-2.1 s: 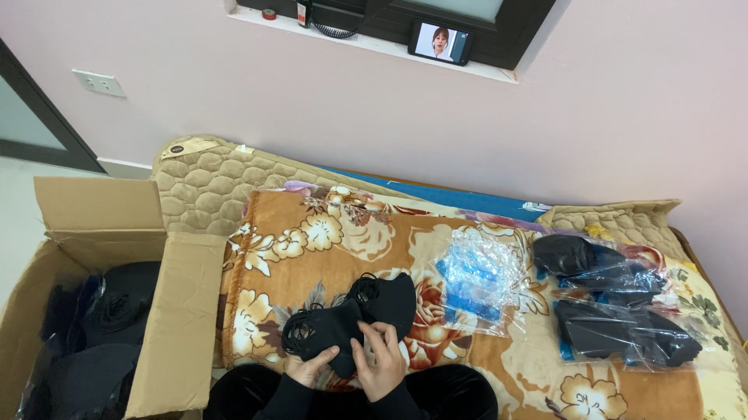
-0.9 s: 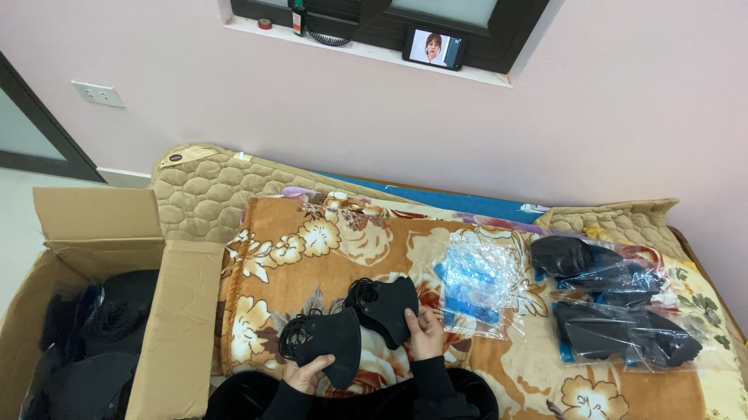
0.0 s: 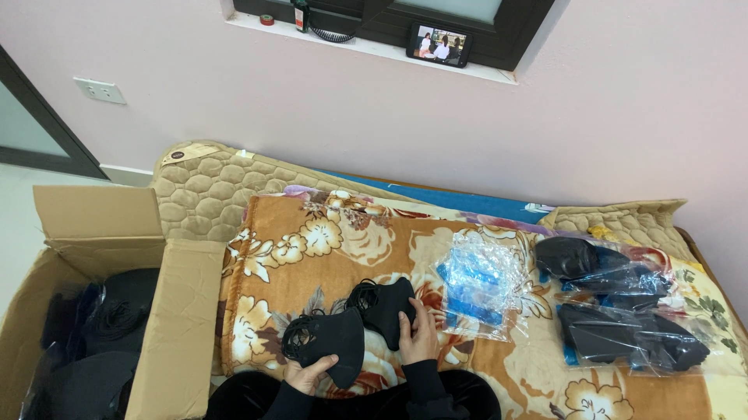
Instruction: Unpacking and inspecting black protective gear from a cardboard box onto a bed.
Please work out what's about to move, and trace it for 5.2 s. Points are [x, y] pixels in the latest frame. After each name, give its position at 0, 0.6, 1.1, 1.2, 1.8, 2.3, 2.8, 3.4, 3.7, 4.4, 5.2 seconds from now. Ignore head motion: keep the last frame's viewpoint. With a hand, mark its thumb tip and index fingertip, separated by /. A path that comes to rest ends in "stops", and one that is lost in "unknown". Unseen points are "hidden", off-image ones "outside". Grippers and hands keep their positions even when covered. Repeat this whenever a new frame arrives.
black face mask: hidden hidden hidden hidden [334, 340] [349, 336] [390, 309] stops
right hand: [403, 313]/[410, 298] [403, 313]/[411, 298] [358, 340]/[369, 326] [352, 345]/[366, 332] [362, 344]/[364, 343] [390, 341]/[390, 339] [410, 315]/[413, 318] [407, 315]/[418, 307] [405, 315]/[418, 306] [403, 320]/[413, 311] [361, 345]/[370, 352]

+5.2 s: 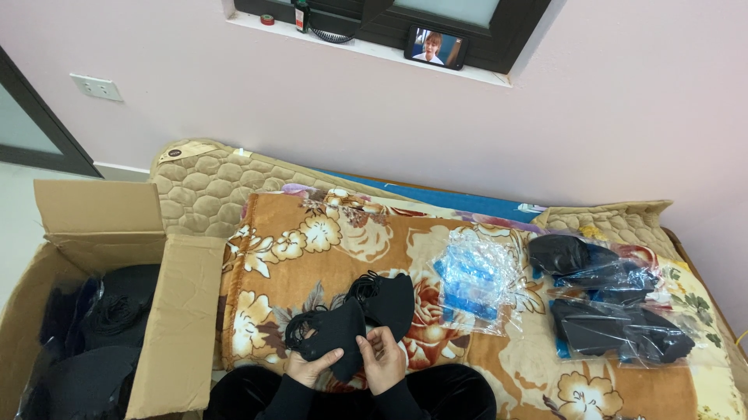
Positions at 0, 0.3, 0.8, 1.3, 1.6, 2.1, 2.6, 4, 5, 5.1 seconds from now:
black face mask: hidden [335, 330] [345, 326] [388, 303] [386, 304] [386, 304] [386, 304] [389, 301] hidden hidden
black face mask: hidden hidden hidden hidden hidden hidden hidden [333, 333] [377, 317] [391, 302]
right hand: [360, 336]/[368, 344] [366, 334]/[370, 333] [384, 335]/[385, 333] [409, 310]/[413, 312] [407, 311]/[410, 310] [404, 311]/[413, 305] [404, 312]/[407, 300] [356, 335]/[364, 327] [400, 321]/[405, 316] [409, 308]/[410, 309]

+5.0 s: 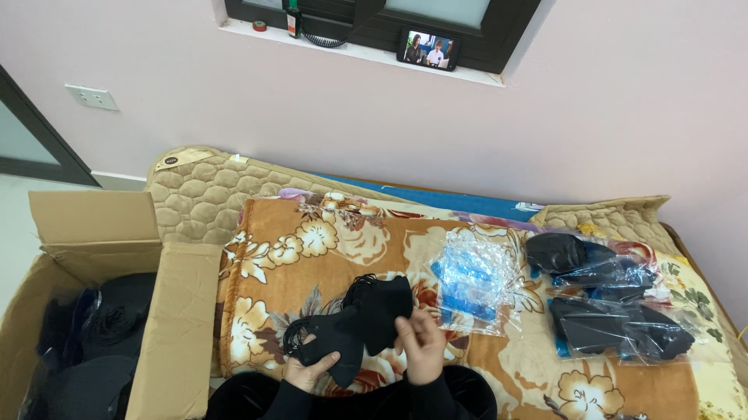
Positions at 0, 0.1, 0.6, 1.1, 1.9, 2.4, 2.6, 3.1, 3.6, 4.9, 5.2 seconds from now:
black face mask: [374, 318] [388, 302] [386, 306] [385, 305] [384, 305] [384, 305] [387, 301] [387, 301] [387, 301] hidden hidden
black face mask: hidden hidden hidden hidden hidden hidden hidden hidden [331, 338] [386, 305] [386, 306]
right hand: [398, 322]/[403, 317] [406, 309]/[408, 309] [404, 309]/[408, 303] [402, 308]/[410, 301] [401, 308]/[414, 297] [402, 312]/[412, 302] [376, 328]/[379, 328] [355, 340]/[364, 336] [359, 340]/[360, 338] [405, 311]/[409, 312] [404, 311]/[410, 309]

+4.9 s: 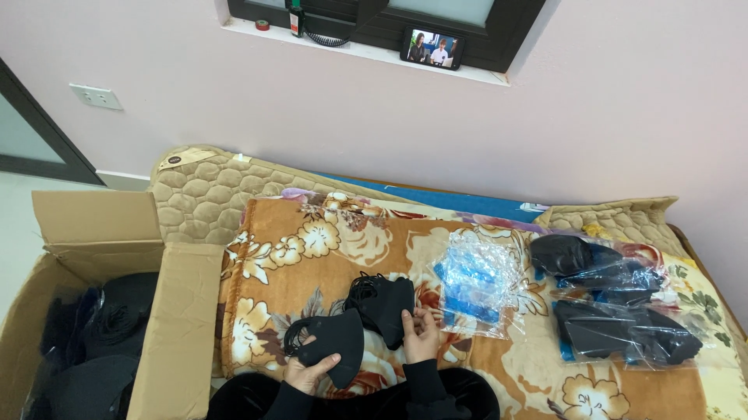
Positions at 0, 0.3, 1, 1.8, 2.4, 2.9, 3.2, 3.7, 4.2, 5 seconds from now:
black face mask: hidden hidden hidden hidden hidden hidden [330, 339] [336, 334] [388, 304] [386, 304]
left hand: [336, 353]/[319, 334] [337, 353]/[323, 333] [336, 353]/[322, 333] [336, 350]/[324, 332] [338, 350]/[333, 339] [340, 350]/[332, 332] [340, 351]/[335, 341] [335, 352]/[327, 335] stops
right hand: [406, 311]/[410, 312] [405, 311]/[411, 309] [403, 312]/[416, 304] [385, 323]/[389, 322] [349, 337]/[361, 312] [347, 332]/[360, 307] [355, 331]/[357, 326] [361, 340]/[354, 334] [408, 298]/[406, 302] [403, 299]/[416, 292]

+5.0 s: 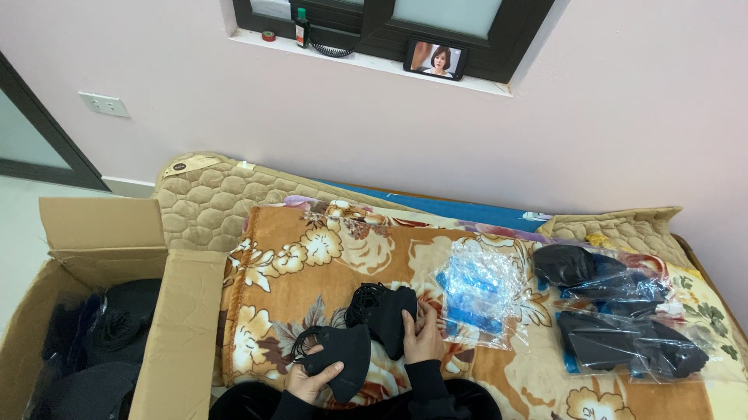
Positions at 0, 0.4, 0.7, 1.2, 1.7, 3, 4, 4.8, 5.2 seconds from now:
black face mask: hidden hidden hidden hidden hidden [339, 354] [392, 319] stops
right hand: [406, 312]/[419, 304] [406, 311]/[418, 306] [406, 311]/[418, 306] [381, 337]/[387, 333] [358, 353]/[369, 358] [364, 355]/[363, 344] [412, 316]/[416, 310] [408, 316]/[417, 302] [407, 315]/[412, 303]

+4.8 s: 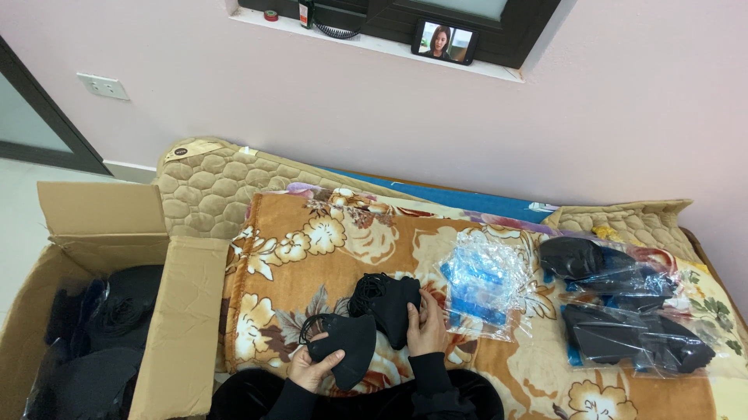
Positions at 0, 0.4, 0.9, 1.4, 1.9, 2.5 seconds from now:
black face mask: hidden hidden hidden [344, 342] [341, 340] [373, 324]
right hand: [412, 304]/[421, 291] [411, 304]/[416, 291] [414, 307]/[415, 297] [358, 342]/[372, 322] [367, 337]/[371, 331] [397, 330]/[400, 324]

